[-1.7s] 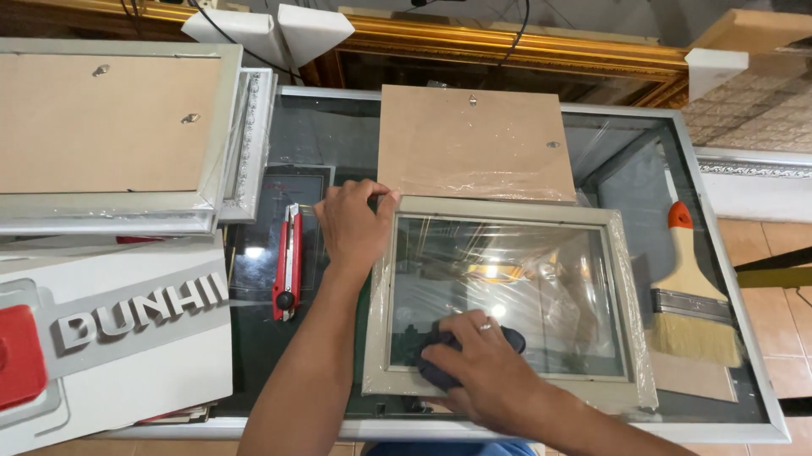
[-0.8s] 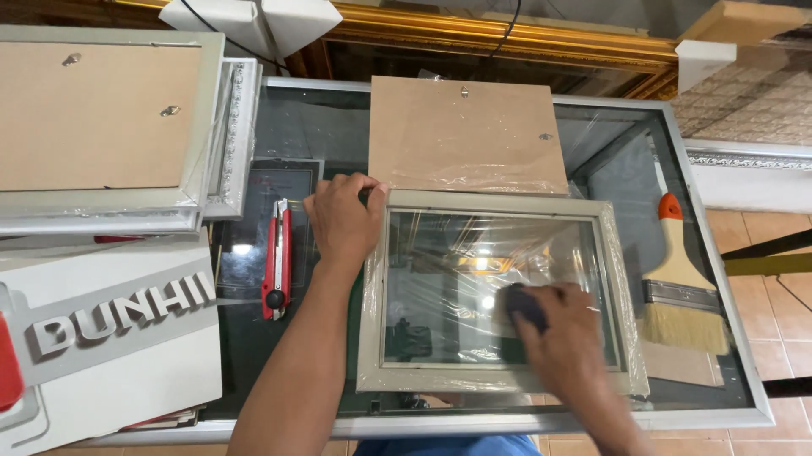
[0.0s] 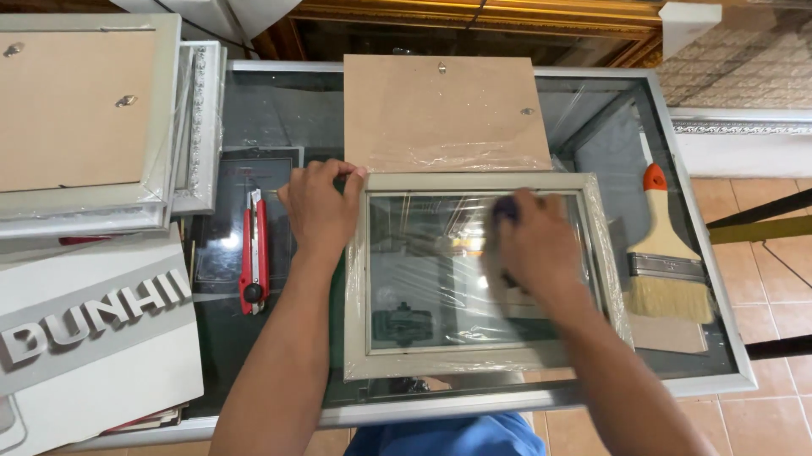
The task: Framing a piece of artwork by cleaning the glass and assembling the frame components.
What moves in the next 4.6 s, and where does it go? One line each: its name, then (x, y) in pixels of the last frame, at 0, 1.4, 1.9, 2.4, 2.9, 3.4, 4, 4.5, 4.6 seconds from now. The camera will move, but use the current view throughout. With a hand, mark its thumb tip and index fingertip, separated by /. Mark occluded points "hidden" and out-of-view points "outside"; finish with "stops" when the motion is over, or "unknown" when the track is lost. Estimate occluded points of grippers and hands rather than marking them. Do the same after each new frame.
dark blue cleaning cloth: (507, 234) (506, 217) (609, 315) (372, 331) (549, 273) (555, 261) (492, 236) (558, 242) (551, 248)
plastic-wrapped beige picture frame with glass: (480, 271) (480, 274) (477, 272) (474, 280) (483, 278) (482, 283) (478, 281) (475, 286) (473, 288)
right hand: (508, 227)/(519, 206) (503, 219)/(495, 195) (612, 324)/(599, 310) (386, 343)/(369, 339) (537, 271)/(554, 254) (548, 245)/(563, 229) (487, 220)/(500, 204) (548, 227)/(559, 217) (536, 233)/(551, 221)

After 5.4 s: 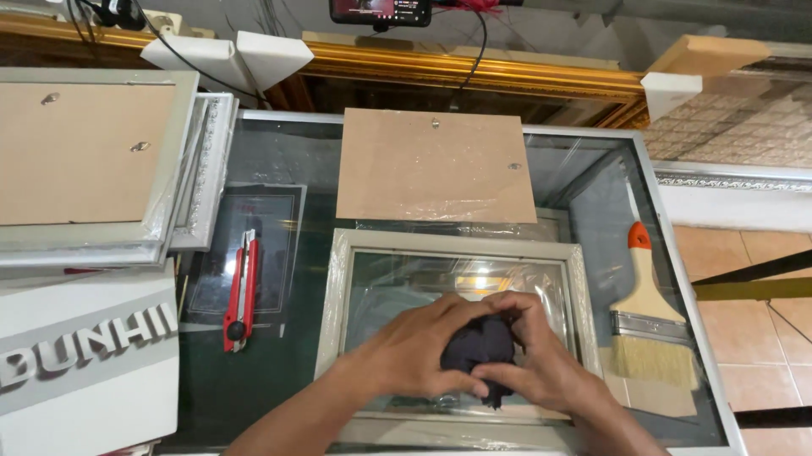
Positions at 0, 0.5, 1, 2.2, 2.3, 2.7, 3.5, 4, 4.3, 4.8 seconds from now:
dark blue cleaning cloth: (481, 355) (377, 253) (563, 259) (385, 283) (432, 277) (520, 286) (527, 307) (496, 325) (538, 331) (494, 334)
left hand: (479, 395)/(495, 310) (376, 272)/(362, 243) (547, 273)/(551, 237) (374, 300)/(378, 263) (424, 290)/(426, 256) (511, 296)/(515, 269) (517, 312)/(519, 286) (475, 328)/(489, 303) (515, 341)/(533, 308) (475, 326)/(488, 310)
right hand: (484, 373)/(497, 305) (542, 248)/(541, 231) (591, 218)/(555, 225) (572, 223)/(543, 224) (578, 221)/(543, 227) (590, 219)/(546, 224) (547, 240)/(546, 226) stops

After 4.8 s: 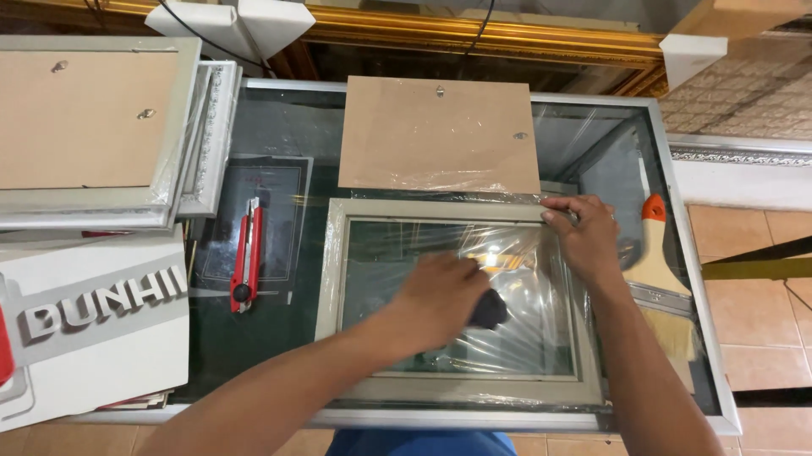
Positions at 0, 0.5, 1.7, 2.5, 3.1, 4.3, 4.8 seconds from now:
dark blue cleaning cloth: (487, 308) (386, 317) (563, 340) (588, 306) (490, 270) (575, 211) (568, 244)
left hand: (469, 301)/(482, 285) (356, 341)/(382, 297) (538, 332)/(551, 316) (557, 303)/(573, 279) (471, 283)/(482, 249) (594, 230)/(548, 199) (338, 210)/(334, 191)
right hand: (545, 217)/(544, 205) (547, 218)/(547, 206) (546, 214)/(543, 202) (548, 213)/(548, 199) (601, 190)/(549, 199) (611, 208)/(626, 170) (557, 247)/(597, 240)

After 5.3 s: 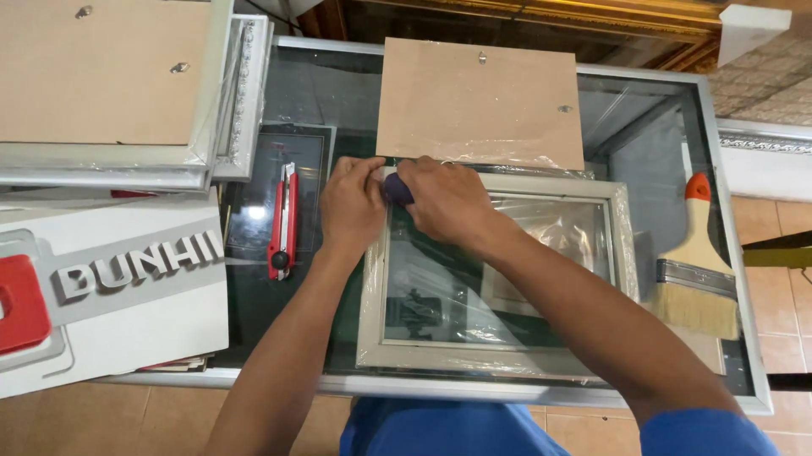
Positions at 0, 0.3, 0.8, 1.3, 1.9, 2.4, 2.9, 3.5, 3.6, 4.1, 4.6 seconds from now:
dark blue cleaning cloth: (400, 189) (408, 323) (566, 290) (583, 252) (512, 222) (414, 191) (409, 265) (552, 210) (601, 214) (604, 334) (455, 284)
left hand: (373, 177)/(386, 163) (379, 175)/(385, 164) (384, 175)/(386, 163) (382, 173)/(388, 163) (383, 172)/(388, 165) (375, 175)/(385, 160) (378, 171)/(385, 163) (401, 179)/(383, 166) stops
right hand: (415, 207)/(410, 179) (429, 338)/(415, 307) (562, 308)/(584, 276) (573, 257)/(593, 245) (504, 222)/(516, 202) (419, 208)/(429, 190) (429, 282)/(410, 249) (574, 225)/(549, 204) (615, 225)/(598, 203) (624, 352)/(587, 322) (464, 303)/(457, 265)

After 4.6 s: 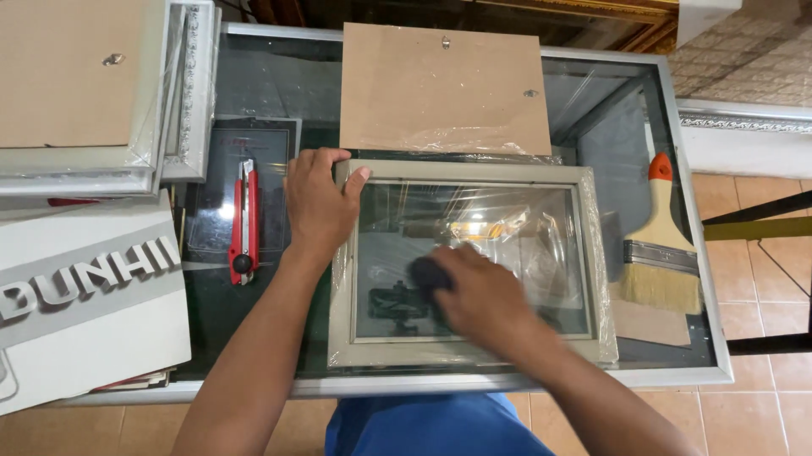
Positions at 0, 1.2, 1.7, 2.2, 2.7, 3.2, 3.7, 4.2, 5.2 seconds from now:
dark blue cleaning cloth: (430, 280) (397, 192) (489, 237) (370, 211) (430, 204) (421, 199) (433, 276) (471, 313) (396, 300)
left hand: (365, 171)/(346, 160) (347, 166)/(345, 165) (344, 166)/(343, 162) (352, 161)/(348, 158) stops
right hand: (440, 299)/(432, 260) (395, 209)/(409, 184) (489, 253)/(489, 224) (371, 231)/(382, 202) (428, 224)/(436, 193) (435, 213)/(419, 184) (459, 291)/(425, 263) (490, 329)/(464, 301) (412, 318)/(387, 278)

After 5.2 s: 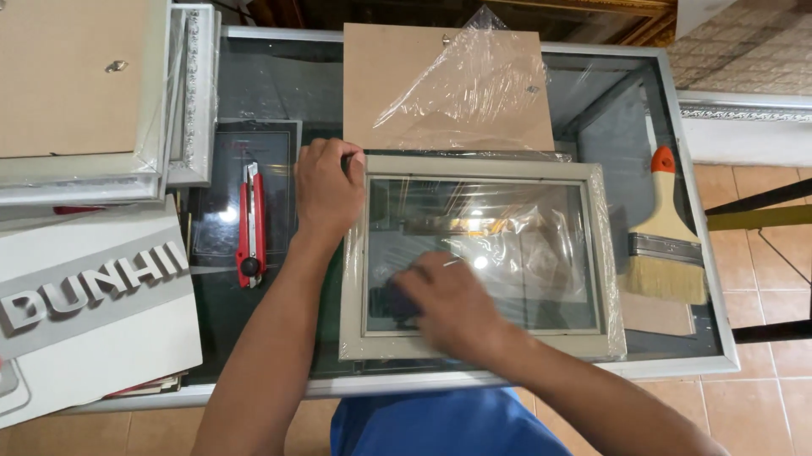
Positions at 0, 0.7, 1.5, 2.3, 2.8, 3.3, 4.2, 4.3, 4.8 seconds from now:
dark blue cleaning cloth: (405, 299) (420, 200) (384, 244) (453, 233) (371, 217) (451, 183) (592, 284) (575, 310) (425, 311)
left hand: (361, 159)/(358, 157) (362, 158)/(357, 159) (363, 161)/(362, 158) (443, 238)/(449, 199) (365, 222)/(347, 182) (470, 206)/(452, 198) (562, 302)/(585, 290) (535, 318)/(572, 314) (374, 313)/(427, 318)
right hand: (421, 316)/(395, 277) (421, 211)/(434, 188) (403, 254)/(384, 233) (461, 223)/(453, 208) (529, 149)/(537, 106) (611, 137)/(570, 147) (605, 136)/(566, 154) (599, 138)/(567, 156) (597, 141)/(568, 162)

